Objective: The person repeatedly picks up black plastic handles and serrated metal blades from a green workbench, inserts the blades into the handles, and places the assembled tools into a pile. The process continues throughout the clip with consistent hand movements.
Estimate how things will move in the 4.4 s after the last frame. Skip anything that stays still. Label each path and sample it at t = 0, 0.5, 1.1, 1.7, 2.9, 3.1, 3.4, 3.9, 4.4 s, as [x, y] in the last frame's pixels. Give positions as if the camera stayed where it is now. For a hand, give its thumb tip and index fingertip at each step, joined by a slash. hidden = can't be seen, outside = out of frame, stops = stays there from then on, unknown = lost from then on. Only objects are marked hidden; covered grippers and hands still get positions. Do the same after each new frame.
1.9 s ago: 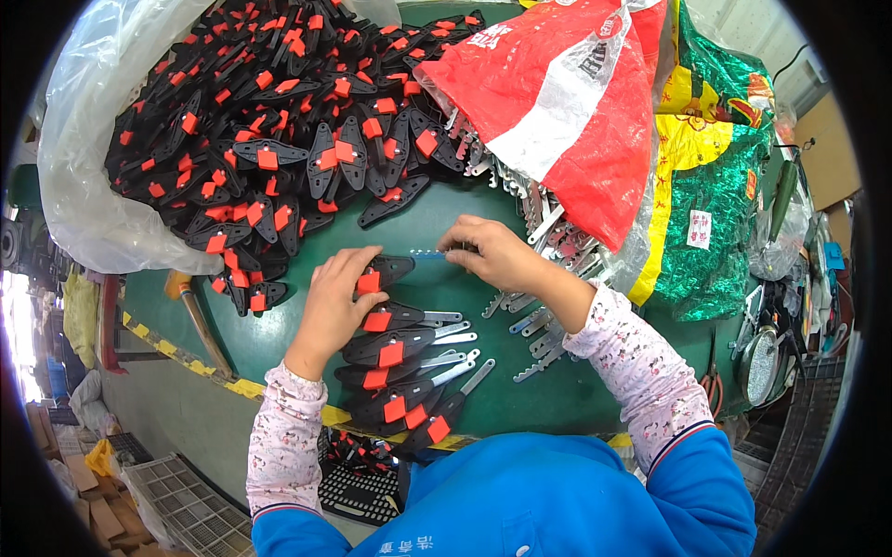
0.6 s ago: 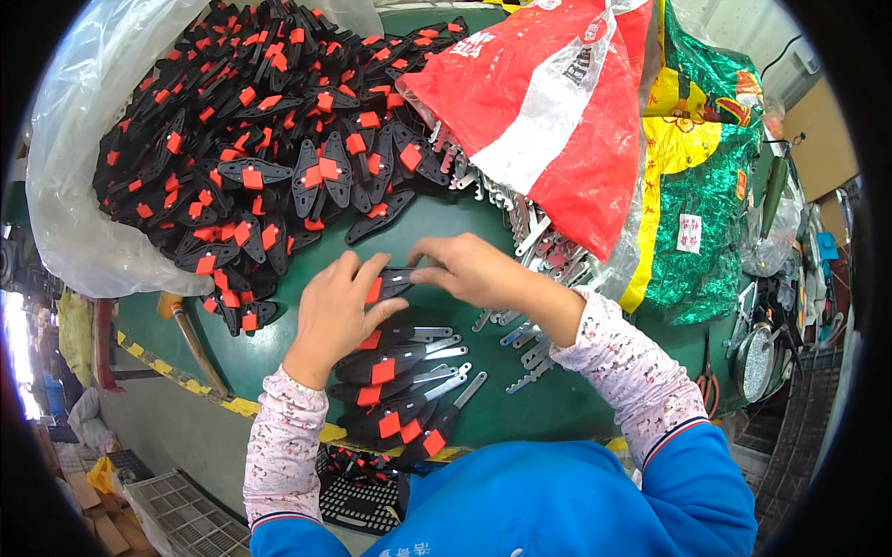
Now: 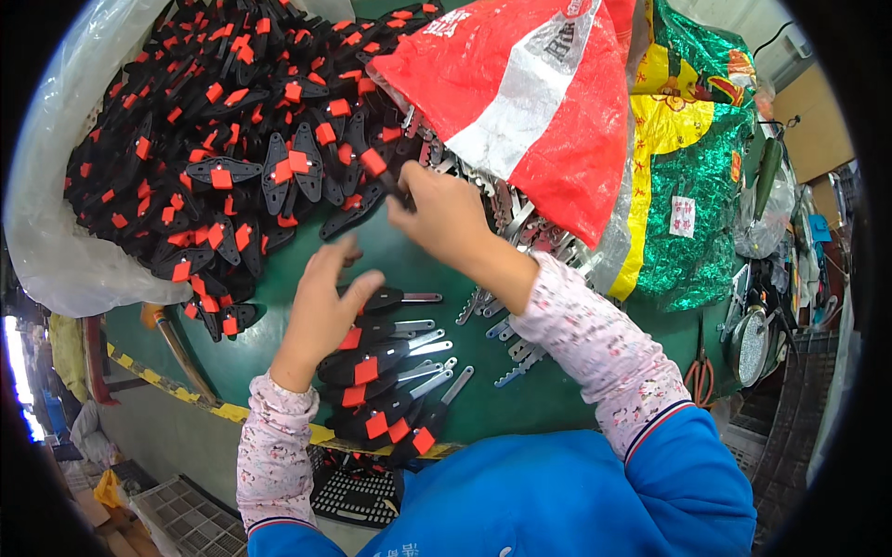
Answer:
black handle with red tab: [382, 170] [398, 297] [364, 361] [376, 370] [383, 402] [375, 397] [373, 408] [399, 414] hidden
serrated metal blade: hidden hidden hidden [411, 326] [442, 364] [446, 356] [440, 367] hidden hidden
left hand: [375, 275]/[354, 239] [389, 305]/[388, 267] [377, 371]/[357, 316] [379, 375]/[375, 329] [388, 400]/[386, 358] [385, 400]/[377, 357] [383, 407]/[376, 362] [416, 409]/[405, 366] [389, 334]/[377, 291]
right hand: [393, 203]/[409, 191] [493, 312]/[480, 286] [489, 337]/[483, 326] [431, 339]/[402, 314] [455, 372]/[452, 358] [456, 371]/[467, 352] [445, 381]/[464, 364] [429, 426]/[420, 356] [448, 399]/[397, 325]

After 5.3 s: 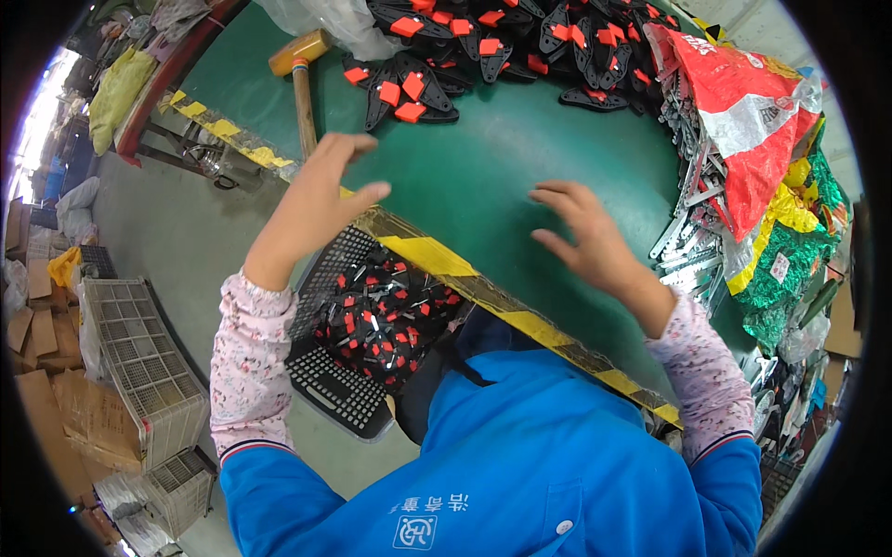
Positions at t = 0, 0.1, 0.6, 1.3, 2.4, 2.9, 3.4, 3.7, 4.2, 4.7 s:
clear plastic bag: [323, 19] [323, 19] outside outside outside stops
heap of black and red handles: [516, 35] [516, 35] [516, 35] outside outside [508, 7] [518, 17] [518, 45] stops
black handle with red tab: hidden hidden hidden hidden hidden hidden hidden [651, 118] [606, 259] [551, 319]
left hand: [382, 190]/[367, 141] [390, 130]/[360, 86] [349, 7]/[319, 13] [381, 41]/[339, 47] [525, 17]/outside [542, 10]/outside [527, 25]/[523, 16] [536, 60]/[534, 49] [590, 265]/[588, 230] [543, 346]/[542, 292]
right hand: [539, 237]/[535, 195] [575, 220]/[572, 180] [626, 46]/[634, 23] [535, 68]/[556, 49] [586, 7]/outside outside [626, 70]/[616, 66] [662, 129]/[641, 120] [617, 317]/[624, 275] [652, 262]/[660, 257]

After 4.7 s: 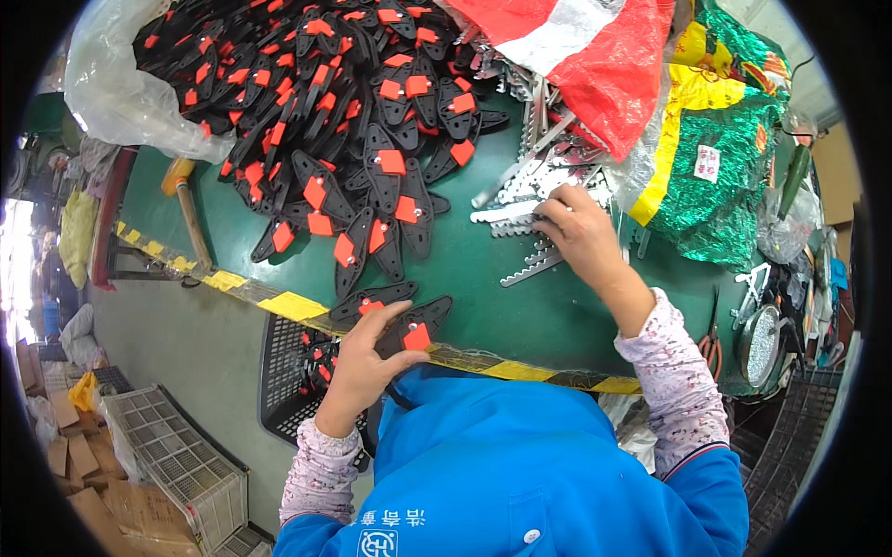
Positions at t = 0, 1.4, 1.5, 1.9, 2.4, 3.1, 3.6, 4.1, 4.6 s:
black handle with red tab: [414, 329] [447, 345] [450, 346] [445, 353] [447, 361] stops
serrated metal blade: [516, 212] [500, 326] [502, 332] stops
black handle with red tab: [371, 302] [371, 302] [371, 302] [371, 302] [387, 290] [410, 298] [432, 316] [421, 324] [437, 323]
serrated metal blade: hidden [528, 252] [528, 252] [521, 253] [483, 283] [496, 275] [490, 299] [491, 296] [496, 294]
serrated metal blade: hidden hidden hidden hidden hidden hidden hidden [516, 226] [494, 265]
left hand: [425, 355]/[407, 304] [449, 367]/[441, 317] [453, 369]/[445, 318] [452, 368]/[438, 317] [384, 300]/[370, 296] [414, 323]/[411, 274] [429, 338]/[428, 286] [442, 340]/[428, 298] [358, 275]/[349, 241]
right hand: [538, 227]/[543, 218] [503, 337]/[511, 321] [501, 346]/[509, 329] [531, 267]/[532, 251] [495, 296]/[494, 277] [508, 286]/[504, 270] [502, 309]/[517, 292] [515, 237]/[519, 227] [499, 272]/[503, 262]

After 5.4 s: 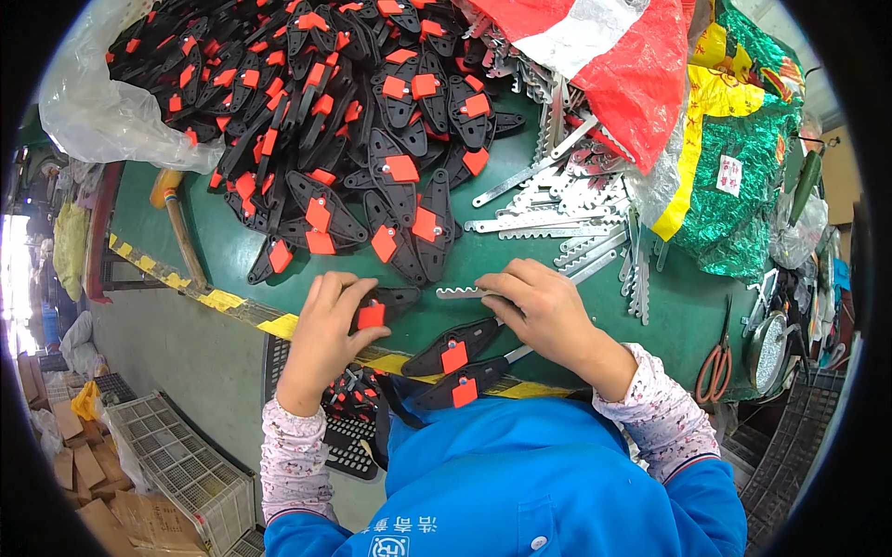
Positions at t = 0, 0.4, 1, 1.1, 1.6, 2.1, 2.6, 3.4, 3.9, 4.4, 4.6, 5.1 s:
black handle with red tab: [374, 306] [397, 322] [395, 327] [400, 327] [414, 330] [414, 331] [413, 331] hidden hidden hidden hidden hidden
serrated metal blade: [478, 292] [473, 306] [461, 312] [462, 313] [476, 319] stops
black handle with red tab: [433, 226] [433, 226] [433, 226] [433, 226] [434, 226] [401, 306] [392, 300] [406, 319] [392, 326] hidden hidden hidden
serrated metal blade: hidden hidden hidden hidden hidden [507, 229] [460, 275] [464, 315] [451, 343] stops
black handle with red tab: [393, 241] [393, 241] [393, 241] [393, 241] [393, 241] [393, 241] [393, 241] [393, 241] [396, 250] [410, 293] [399, 294] [381, 307]
serrated metal blade: hidden hidden hidden hidden hidden hidden [511, 231] [511, 231] [511, 231] [504, 230] [494, 238] [493, 241]
left hand: [382, 338]/[372, 285] [399, 345]/[401, 291] [400, 349]/[401, 297] [404, 350]/[404, 299] [434, 348]/[422, 301] [406, 320]/[405, 251] [406, 324]/[391, 267] [403, 342]/[401, 285] [417, 328]/[397, 301] [416, 310]/[413, 252] [404, 313]/[398, 244] [396, 326]/[385, 262]
right hand: [487, 303]/[485, 288] [489, 315]/[490, 300] [480, 316]/[487, 309] [479, 318]/[482, 311] [437, 259]/[466, 237] [523, 235]/[525, 218] [468, 278]/[466, 267] [463, 321]/[474, 301] [399, 272]/[428, 257] [490, 257]/[504, 241] [504, 252]/[509, 241] [509, 231]/[514, 219]

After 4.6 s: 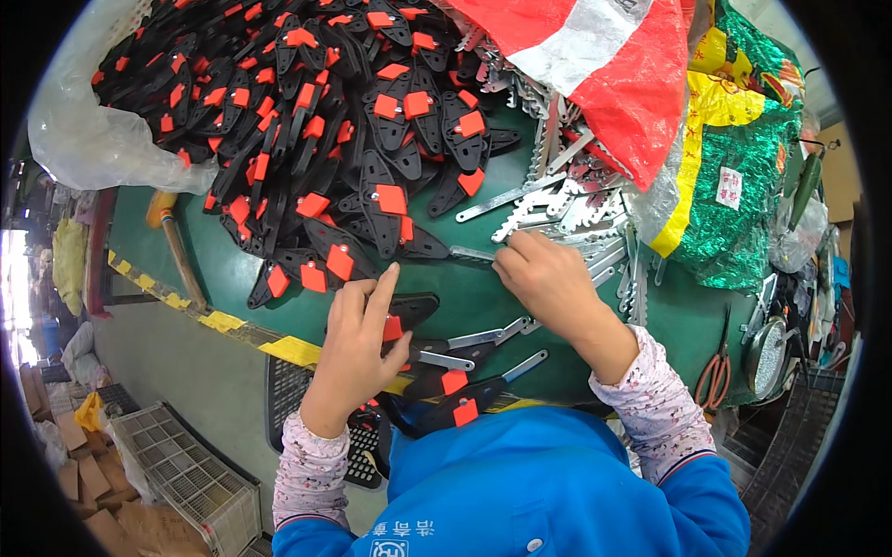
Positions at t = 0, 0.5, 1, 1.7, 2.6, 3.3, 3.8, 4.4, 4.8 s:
black handle with red tab: [397, 316] [379, 330] [376, 341] [397, 380] [375, 355] [399, 355] [390, 340] [414, 339] [406, 341]
serrated metal blade: [491, 259] [488, 270] [479, 299] [488, 353] [610, 349] hidden hidden hidden hidden
serrated metal blade: hidden hidden hidden hidden hidden hidden [537, 249] [473, 324] [477, 321]
left hand: [403, 334]/[394, 268] [395, 346]/[382, 286] [387, 359]/[377, 308] [394, 387]/[401, 340] [374, 368]/[366, 326] [395, 369]/[392, 325] [399, 358]/[385, 302] [402, 350]/[404, 301] [405, 360]/[403, 310]
right hand: [501, 270]/[506, 259] [505, 256]/[510, 242] [481, 294]/[483, 296] [505, 356]/[501, 340] [629, 355]/[633, 346] [655, 313]/[642, 290] [549, 252]/[549, 241] [481, 328]/[476, 309] [490, 336]/[515, 319]

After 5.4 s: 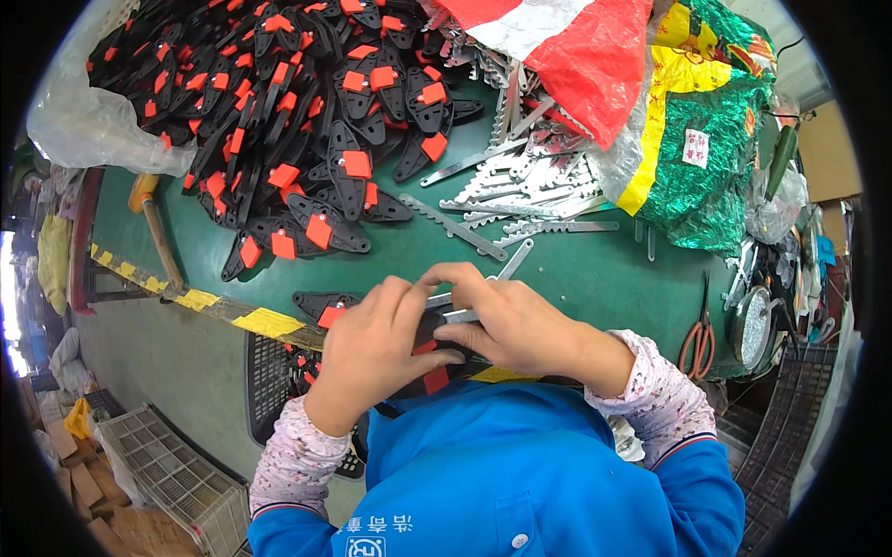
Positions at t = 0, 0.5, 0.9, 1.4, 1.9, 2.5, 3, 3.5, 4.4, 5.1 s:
serrated metal blade: [440, 299] [454, 298] [375, 331] hidden hidden hidden hidden hidden hidden hidden
black handle with red tab: [326, 224] [326, 224] [326, 224] [328, 226] [359, 275] [361, 299] [393, 319] [387, 336] stops
serrated metal blade: [507, 270] [476, 311] [489, 293] [431, 235] [452, 254] [452, 263] [447, 295] [455, 313] stops
black handle with red tab: [282, 238] [282, 238] [282, 238] [298, 247] [314, 255] [326, 250] [326, 250] [331, 254] [391, 278] [394, 293]
serrated metal blade: [453, 227] [453, 227] [453, 227] [453, 227] [453, 227] [453, 227] [453, 227] [466, 223] [431, 240] [458, 279]
left hand: [451, 356]/[429, 295] [439, 341]/[426, 294] [379, 394]/[352, 329] [322, 235]/[311, 201] [376, 291]/[336, 265] [357, 308]/[341, 289] [400, 345]/[389, 283] [331, 279]/[323, 231] [394, 314]/[376, 231] [389, 318]/[389, 262]
right hand: [438, 336]/[435, 289] [487, 310]/[480, 276] [517, 299]/[514, 283] [457, 246]/[456, 229] [470, 271]/[472, 253] [473, 280]/[470, 261] [435, 316]/[438, 289] [474, 236]/[483, 231] [437, 266]/[443, 252] [453, 292]/[456, 267]

